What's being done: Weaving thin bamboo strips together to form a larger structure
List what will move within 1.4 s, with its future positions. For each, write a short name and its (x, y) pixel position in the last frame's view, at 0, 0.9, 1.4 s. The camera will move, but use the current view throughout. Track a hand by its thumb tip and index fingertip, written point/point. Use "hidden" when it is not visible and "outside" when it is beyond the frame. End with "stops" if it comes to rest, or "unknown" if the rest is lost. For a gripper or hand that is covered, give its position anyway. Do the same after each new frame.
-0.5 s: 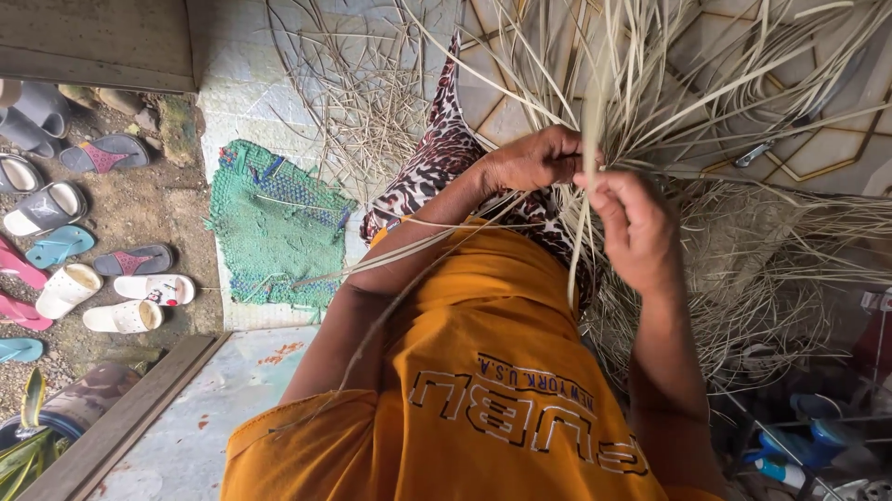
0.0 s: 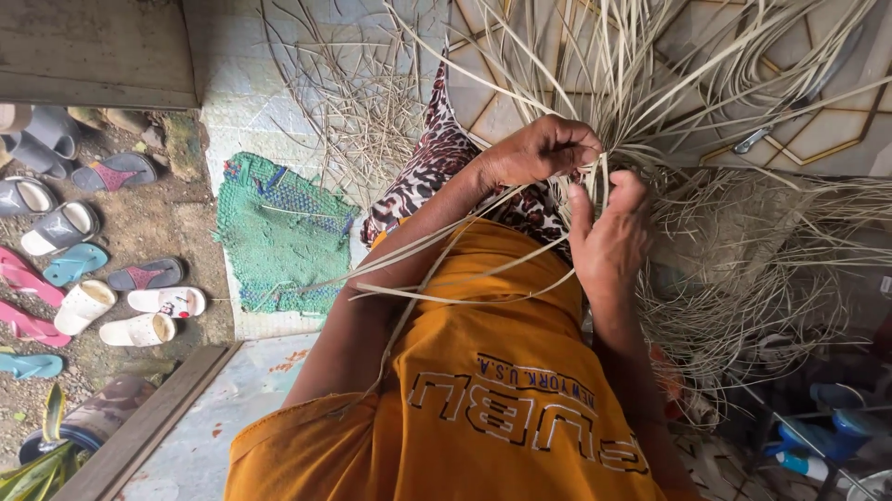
left hand: (585, 153)/(593, 166) (594, 167)/(609, 170) (492, 84)/(501, 80)
right hand: (577, 184)/(619, 174) (605, 230)/(680, 179) (572, 209)/(616, 173)

